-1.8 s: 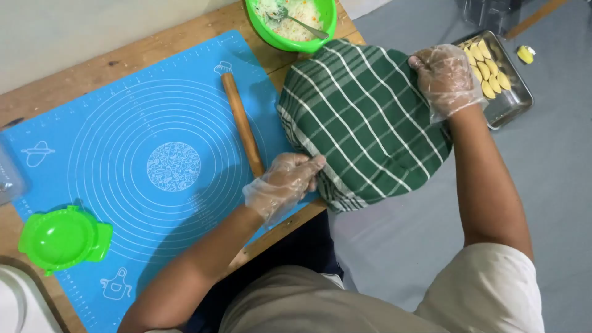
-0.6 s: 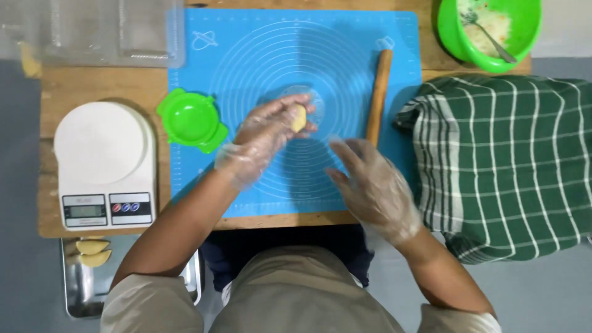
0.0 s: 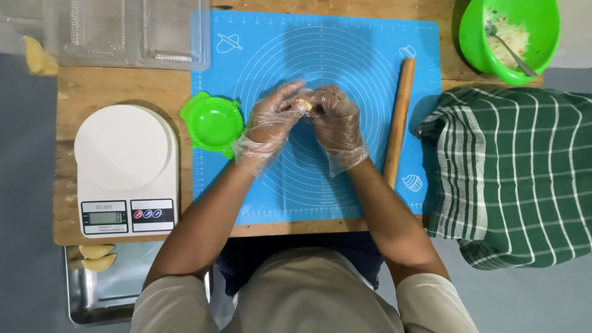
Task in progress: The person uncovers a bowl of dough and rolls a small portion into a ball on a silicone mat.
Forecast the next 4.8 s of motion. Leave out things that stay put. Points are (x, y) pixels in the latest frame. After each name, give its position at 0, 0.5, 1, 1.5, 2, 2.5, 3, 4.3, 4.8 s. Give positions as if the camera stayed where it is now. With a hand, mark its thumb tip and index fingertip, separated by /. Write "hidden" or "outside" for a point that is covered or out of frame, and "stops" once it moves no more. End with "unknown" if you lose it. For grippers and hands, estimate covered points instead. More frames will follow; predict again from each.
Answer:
small piece of yellow dough: (303, 105) (286, 107) (271, 111) (274, 116) (270, 109) (280, 116) (272, 114) (289, 102) (291, 101)
wooden rolling pin: (399, 125) (388, 113) (381, 116) (389, 113) stops
left hand: (308, 103)/(303, 74) (284, 104)/(279, 93) (264, 109)/(263, 101) (270, 110)/(263, 103) (274, 115)/(266, 97) (283, 115)/(275, 97) (273, 118)/(269, 114) (283, 98)/(282, 91) (288, 99)/(288, 80)
right hand: (294, 102)/(299, 98) (282, 118)/(288, 103) (266, 116)/(268, 101) (266, 132)/(267, 93) (262, 113)/(261, 98) (281, 105)/(277, 101) (269, 122)/(270, 101) (286, 100)/(281, 91) (293, 92)/(287, 88)

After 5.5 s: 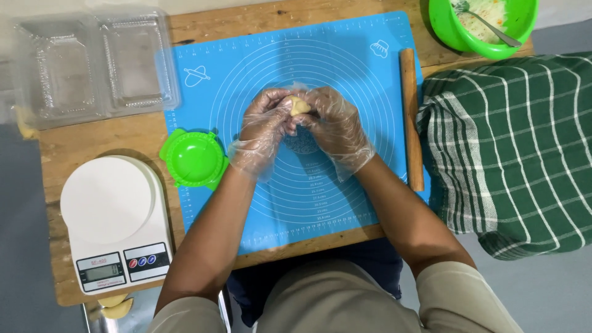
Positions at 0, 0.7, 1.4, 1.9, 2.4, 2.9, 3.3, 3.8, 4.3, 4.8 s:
small piece of yellow dough: (297, 105) (301, 110) (296, 104) (296, 104) (299, 111) (302, 112) (299, 119) (299, 109) (298, 114) (300, 107)
right hand: (293, 114)/(303, 93) (303, 105)/(311, 99) (283, 113)/(294, 86) (290, 107)/(296, 93) (291, 112)/(294, 107) (296, 108)/(297, 100) (300, 110)/(300, 105) (300, 107)/(305, 104) (296, 109)/(299, 105) (298, 105)/(303, 103)

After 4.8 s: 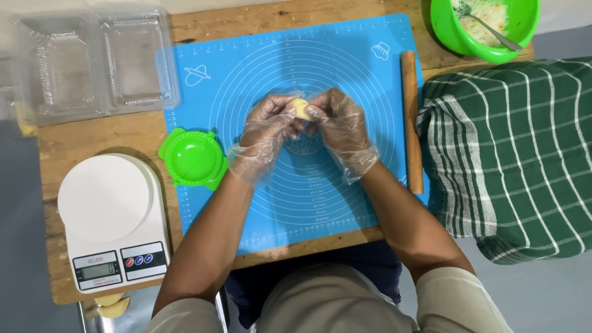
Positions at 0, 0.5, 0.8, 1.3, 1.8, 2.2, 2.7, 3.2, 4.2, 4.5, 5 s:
right hand: (298, 105)/(303, 103) (293, 115)/(297, 113) (289, 123)/(293, 109) (292, 120)/(298, 107) (288, 116)/(295, 105) (297, 108)/(299, 100) (287, 113)/(293, 101) (296, 111)/(302, 95) (286, 114)/(299, 99) (302, 111)/(313, 109) (296, 115)/(303, 107)

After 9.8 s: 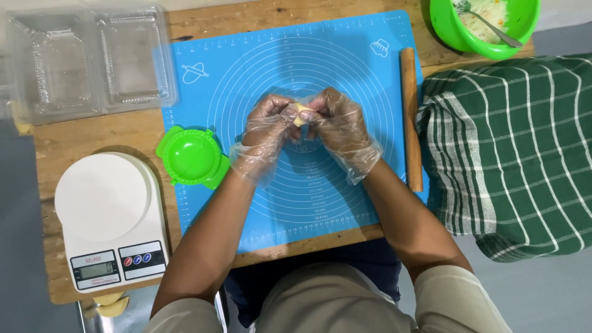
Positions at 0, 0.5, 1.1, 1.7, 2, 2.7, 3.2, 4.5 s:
left hand: (300, 109)/(297, 106) (297, 101)/(294, 92) (296, 109)/(294, 100) (292, 105)/(286, 98) (298, 107)/(295, 100) (295, 108)/(295, 92) stops
right hand: (295, 112)/(300, 108) (297, 109)/(302, 106) (299, 107)/(304, 99) (292, 113)/(297, 95) (303, 105)/(306, 96) (296, 111)/(300, 103) (291, 109)/(297, 106) (287, 114)/(294, 103)

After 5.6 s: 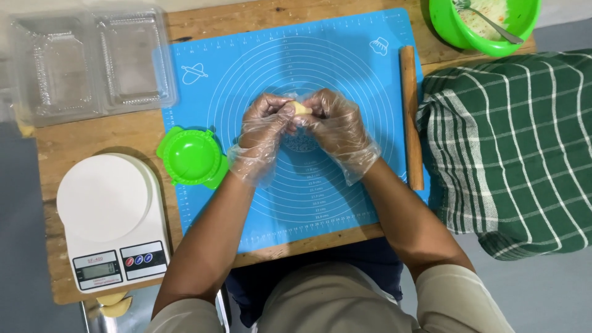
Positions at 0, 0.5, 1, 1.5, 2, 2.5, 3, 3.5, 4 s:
right hand: (282, 115)/(289, 104) (283, 117)/(290, 96) (296, 106)/(303, 98) (296, 113)/(301, 108) (285, 119)/(291, 104) (290, 112)/(299, 93) (301, 108)/(307, 104) (289, 111)/(294, 100) (293, 108)/(298, 96)

